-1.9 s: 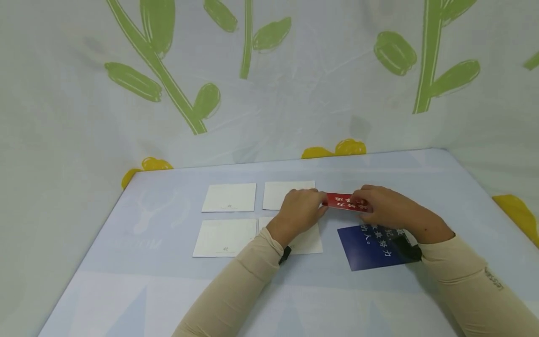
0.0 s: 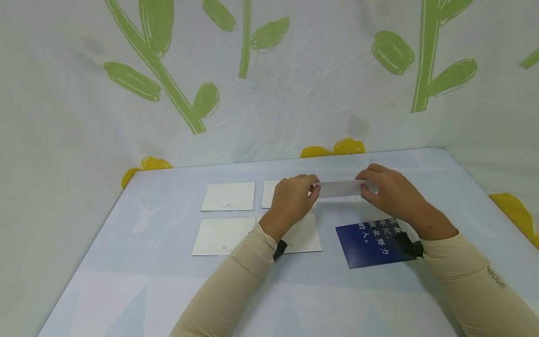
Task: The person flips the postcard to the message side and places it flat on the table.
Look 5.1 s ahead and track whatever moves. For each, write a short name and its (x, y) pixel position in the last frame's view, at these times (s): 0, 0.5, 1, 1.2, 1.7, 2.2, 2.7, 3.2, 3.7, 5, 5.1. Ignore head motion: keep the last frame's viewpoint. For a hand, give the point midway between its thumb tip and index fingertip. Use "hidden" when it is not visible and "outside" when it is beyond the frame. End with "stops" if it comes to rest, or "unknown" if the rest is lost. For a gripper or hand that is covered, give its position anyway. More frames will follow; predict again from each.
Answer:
red postcard with white back: (342, 189) (343, 186) (342, 184) (341, 183) (341, 181) (344, 179) (350, 178) (349, 184) (347, 189) stops
left hand: (318, 186) (315, 183) (314, 186) (313, 184) (313, 177) (315, 176) (323, 187) (326, 205) (326, 212) (335, 217) (342, 225)
right hand: (360, 186) (359, 179) (360, 175) (359, 172) (360, 170) (364, 166) (369, 165) (364, 173) (358, 185) (354, 198) (354, 198)

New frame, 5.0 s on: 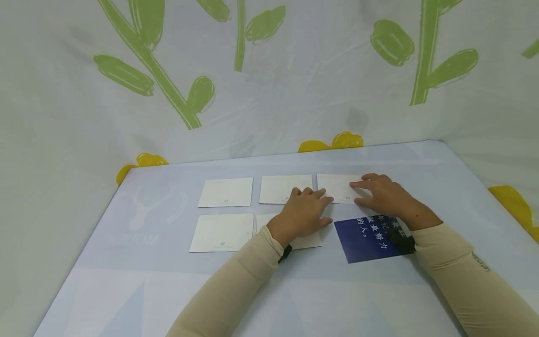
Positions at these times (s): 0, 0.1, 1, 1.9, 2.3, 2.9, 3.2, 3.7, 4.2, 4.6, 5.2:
navy blue postcard with white back: (373, 238) (373, 238) (373, 239) (372, 238) (369, 240) (367, 239) (366, 239) (366, 238) (365, 233) (359, 226) (358, 217)
left hand: (333, 213) (341, 221) (352, 255) (348, 256) (348, 257) (345, 253) (343, 251) (338, 251) (332, 246) (332, 234) (333, 216)
right hand: (353, 193) (353, 194) (355, 194) (357, 184) (357, 208) (354, 224) (356, 229) (354, 233) (356, 225) (361, 217) (365, 213)

